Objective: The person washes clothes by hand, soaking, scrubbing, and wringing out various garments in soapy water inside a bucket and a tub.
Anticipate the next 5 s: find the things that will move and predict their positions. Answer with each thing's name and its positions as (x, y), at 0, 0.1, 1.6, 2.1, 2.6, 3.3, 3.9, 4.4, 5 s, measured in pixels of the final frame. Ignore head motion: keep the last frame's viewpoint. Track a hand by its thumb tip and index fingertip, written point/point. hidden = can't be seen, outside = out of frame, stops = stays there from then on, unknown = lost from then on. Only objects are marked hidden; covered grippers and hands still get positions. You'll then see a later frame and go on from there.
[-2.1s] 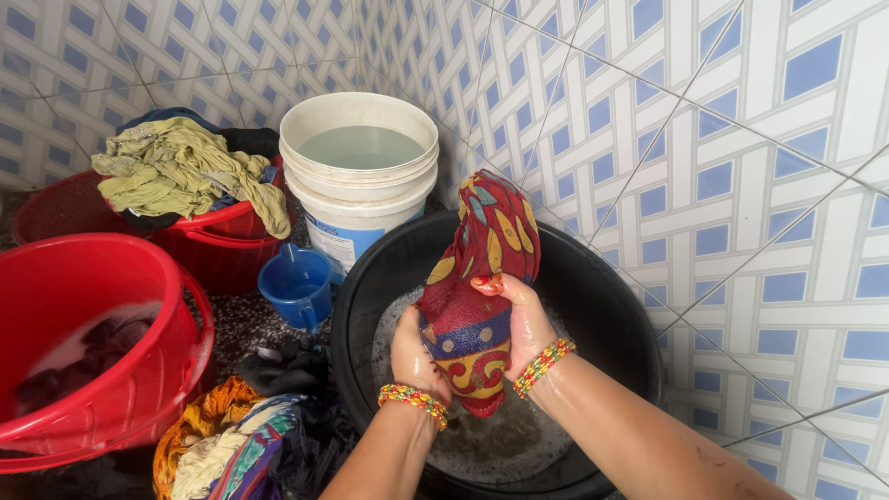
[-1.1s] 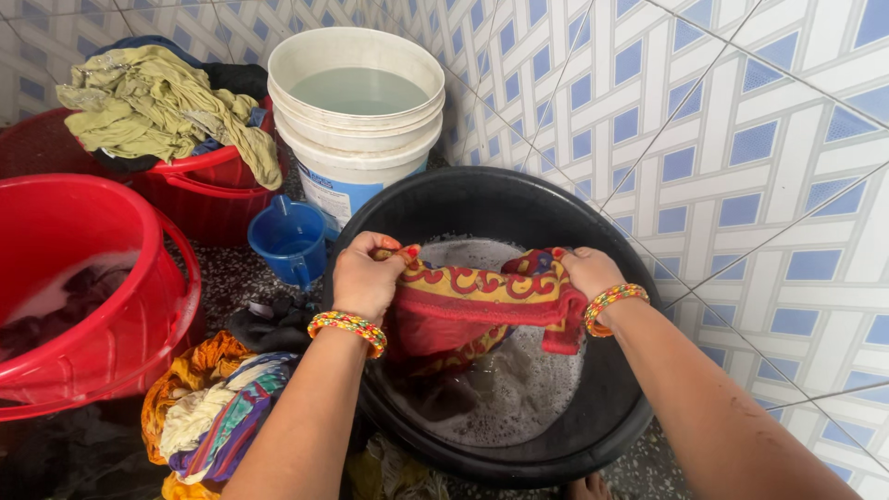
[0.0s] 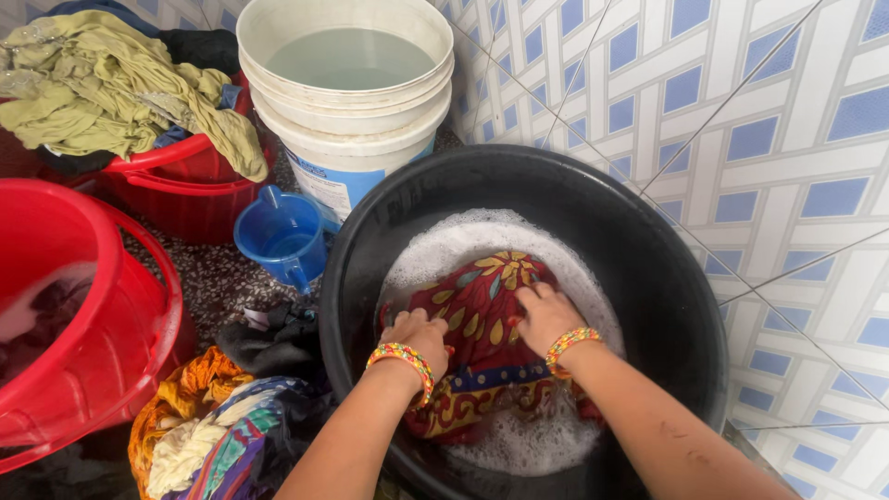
red patterned cloth with blue and yellow border: (482, 340) (488, 322) (575, 258) (512, 266) (487, 314) (486, 301) (467, 313) (470, 291) (460, 289)
left hand: (436, 353)/(432, 335) (448, 377)/(447, 360) (461, 292)/(458, 270) (408, 241)/(399, 230) (454, 343)/(445, 300) (439, 346)/(444, 312) (436, 374)/(433, 340) (453, 274)/(440, 284) (435, 257)/(458, 262)
right hand: (516, 325)/(522, 296) (482, 351)/(496, 308) (703, 159)/(732, 137) (624, 246)/(609, 228) (518, 313)/(513, 287) (503, 332)/(515, 319) (508, 352)/(507, 315) (461, 286)/(478, 274) (427, 288)/(433, 295)

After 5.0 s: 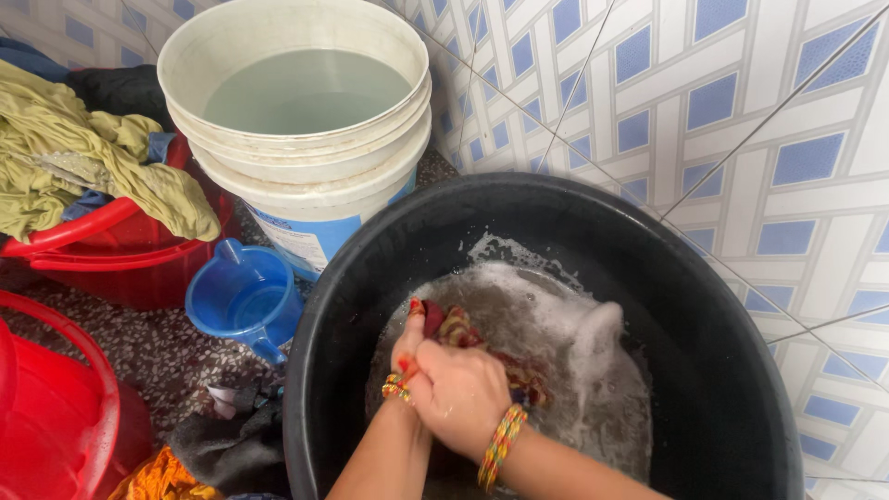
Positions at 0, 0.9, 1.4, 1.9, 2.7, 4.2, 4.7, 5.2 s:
red patterned cloth with blue and yellow border: (465, 344) (486, 354) (483, 345) (481, 328) (487, 386) (541, 392) (506, 403) (445, 324)
left hand: (433, 303)/(461, 304) (456, 452)/(437, 407) (468, 322)/(472, 305) (381, 296)/(380, 264) (491, 426)/(472, 343) (533, 410)/(525, 339) (533, 391)/(505, 354) (437, 333)/(433, 286)
right hand: (425, 356)/(433, 361) (518, 454)/(516, 403) (497, 377)/(506, 313) (516, 288)/(529, 281) (509, 390)/(498, 340) (521, 366)/(476, 269) (472, 341)/(483, 322) (445, 432)/(490, 270)

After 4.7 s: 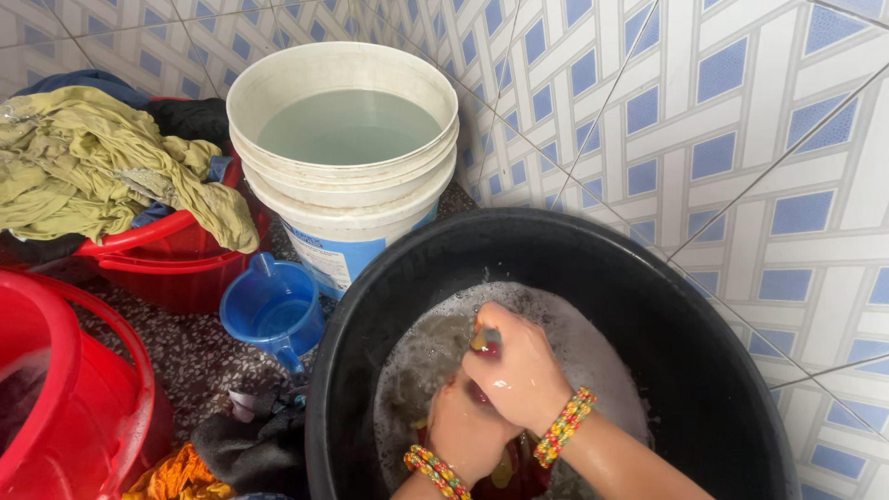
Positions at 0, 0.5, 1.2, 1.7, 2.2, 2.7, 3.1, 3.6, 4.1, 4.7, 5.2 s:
red patterned cloth with blue and yellow border: (500, 417) (447, 339) (508, 309) (497, 347) (493, 334) (515, 345) (521, 413) (471, 405) (477, 366) (490, 367) (662, 395)
left hand: (526, 407)/(502, 372) (441, 345)/(439, 304) (463, 326)/(437, 310) (432, 345)/(475, 342) (416, 336)/(434, 336) (407, 350)/(405, 324) (414, 399)/(417, 386) (437, 447)/(445, 372) (465, 380)/(451, 374) (447, 427)/(446, 397) (534, 469)/(485, 364)
right hand: (472, 357)/(483, 340) (442, 435)/(491, 293) (516, 353)/(513, 290) (515, 339)/(473, 336) (507, 320)/(485, 314) (569, 302)/(581, 289) (626, 419)/(618, 403) (501, 475)/(516, 416) (534, 398)/(542, 395) (527, 421)/(540, 388) (747, 326)/(724, 292)

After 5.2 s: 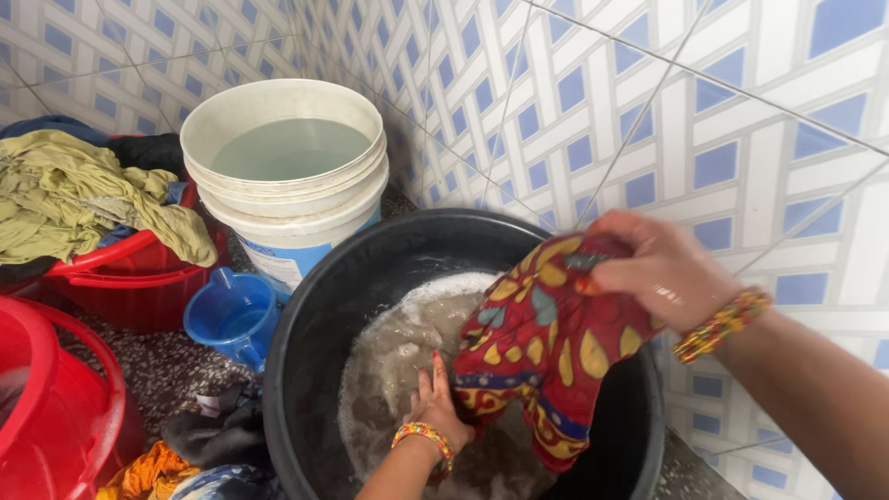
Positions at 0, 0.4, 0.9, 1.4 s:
red patterned cloth with blue and yellow border: (549, 340) (807, 247) (668, 398) (660, 426)
left hand: (479, 435)/(434, 351) (640, 378)/(613, 321) (596, 387)/(589, 367) (505, 334)/(504, 315)
right hand: (594, 276)/(582, 254) outside (669, 342)/(655, 330) (595, 292)/(583, 290)

